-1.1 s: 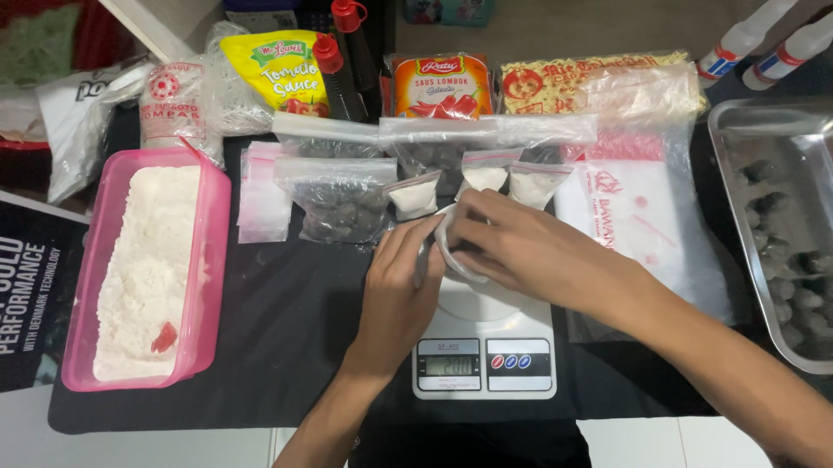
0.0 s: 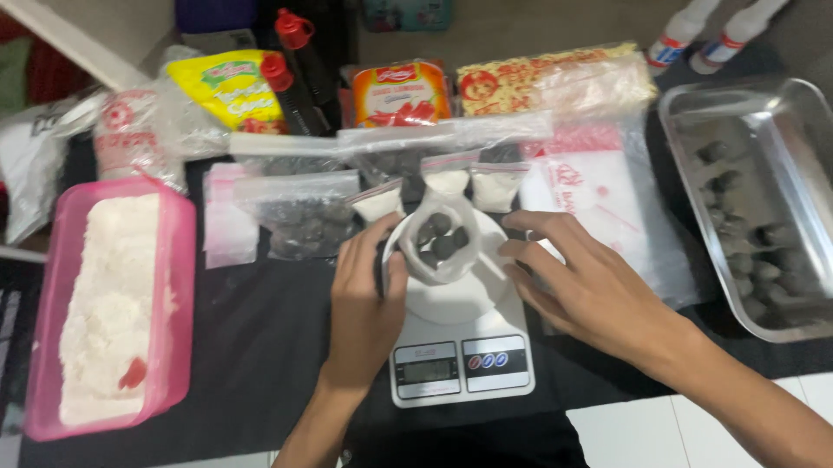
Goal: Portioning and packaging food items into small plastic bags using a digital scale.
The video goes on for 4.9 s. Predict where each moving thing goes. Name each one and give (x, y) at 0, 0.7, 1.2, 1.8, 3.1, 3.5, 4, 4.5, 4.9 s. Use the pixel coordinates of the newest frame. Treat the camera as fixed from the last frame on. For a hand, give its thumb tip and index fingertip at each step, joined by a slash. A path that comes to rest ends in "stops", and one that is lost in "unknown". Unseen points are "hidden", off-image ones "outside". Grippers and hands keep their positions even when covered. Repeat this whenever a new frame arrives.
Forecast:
small open clear plastic bag of dark balls: (440, 242) (440, 242) (440, 242) (440, 242) (429, 251) (428, 254) (433, 247) (430, 249) (425, 244)
dark round food ball: (712, 152) (712, 152) (724, 157) (749, 155) (435, 238) (428, 242) hidden hidden hidden
left hand: (395, 255)/(396, 222) (397, 251)/(385, 211) (393, 247)/(381, 208) (391, 249)/(383, 211) (408, 288)/(407, 220) (415, 287)/(404, 223) (422, 282)/(401, 215) (423, 280)/(396, 212) (417, 274)/(394, 215)
right hand: (512, 273)/(511, 254) (752, 169)/(751, 139) (729, 171)/(733, 147) (747, 173)/(769, 158) (452, 250)/(462, 251) (432, 240)/(430, 240) (460, 249)/(443, 226) (441, 248)/(443, 234) (442, 267)/(447, 247)

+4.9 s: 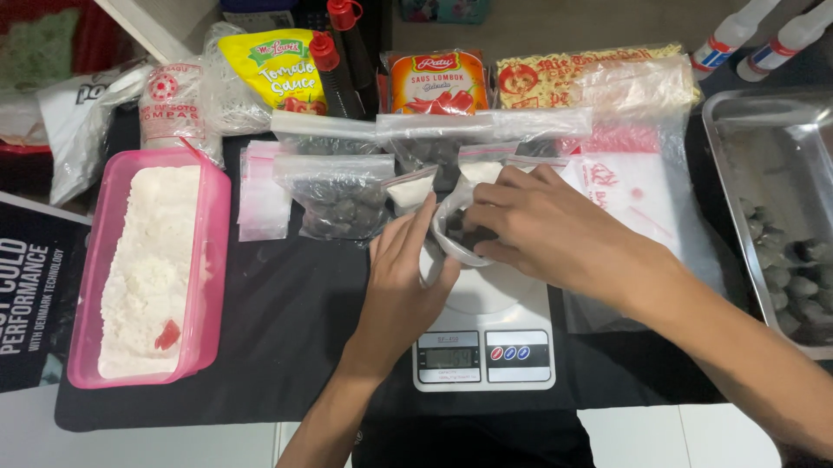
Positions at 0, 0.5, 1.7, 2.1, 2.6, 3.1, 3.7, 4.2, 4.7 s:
dark round food ball: hidden hidden (813, 245) (817, 225) (796, 176) (526, 240) (457, 229) (468, 225) (475, 225)
left hand: (451, 260)/(434, 199) (454, 257)/(432, 191) (435, 239)/(410, 186) (439, 234)/(412, 185) (430, 238)/(413, 193) (425, 239)/(426, 208) (441, 245)/(430, 212) stops
right hand: (477, 254)/(482, 235) (511, 228)/(506, 212) (805, 268)/(812, 232) (818, 235)/(827, 231) (789, 199)/(809, 170) (542, 265)/(529, 228) (484, 240)/(487, 238) (474, 234)/(464, 209) (494, 239)/(479, 213)

